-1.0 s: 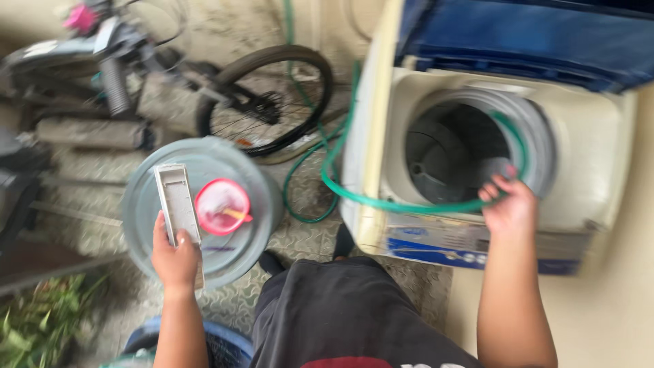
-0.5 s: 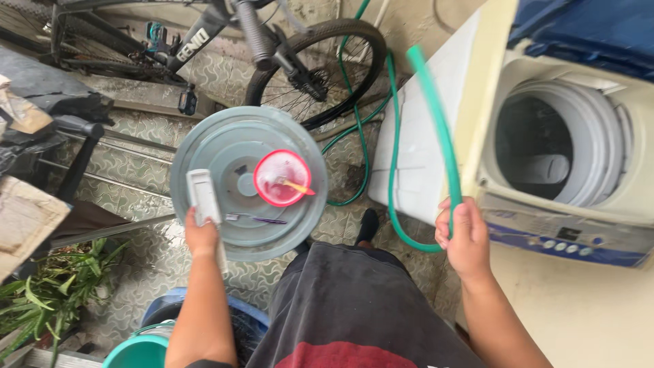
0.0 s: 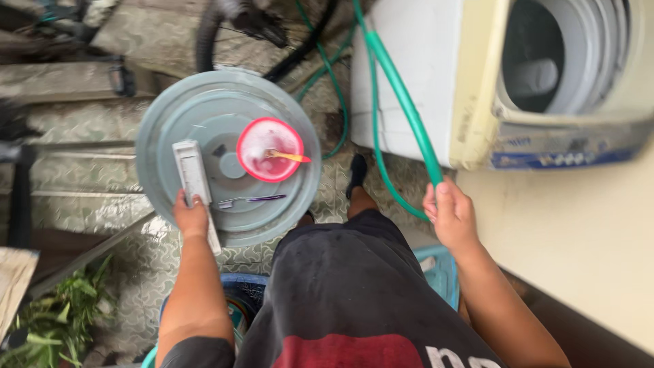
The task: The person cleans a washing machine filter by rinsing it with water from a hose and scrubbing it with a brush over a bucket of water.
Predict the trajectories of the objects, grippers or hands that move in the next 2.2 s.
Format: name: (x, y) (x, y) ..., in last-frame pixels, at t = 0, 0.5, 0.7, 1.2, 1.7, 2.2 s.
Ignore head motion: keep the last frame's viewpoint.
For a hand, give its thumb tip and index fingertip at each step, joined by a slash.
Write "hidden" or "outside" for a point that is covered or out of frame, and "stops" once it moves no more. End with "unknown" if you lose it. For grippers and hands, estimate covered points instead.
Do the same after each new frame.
white plastic lint filter: (197, 192) (215, 164) (215, 164) (215, 164) hidden hidden
green garden hose: (421, 138) (379, 168) (383, 164) (469, 97) (478, 40) (459, 49)
left hand: (197, 193)/(181, 186) (266, 159)/(269, 150) (305, 137)/(306, 136) (387, 27)/(387, 24) outside outside
right hand: (443, 189)/(432, 203) (391, 210)/(387, 219) (399, 211)/(396, 219) (481, 151)/(462, 172) (499, 89)/(484, 113) (489, 100)/(475, 124)

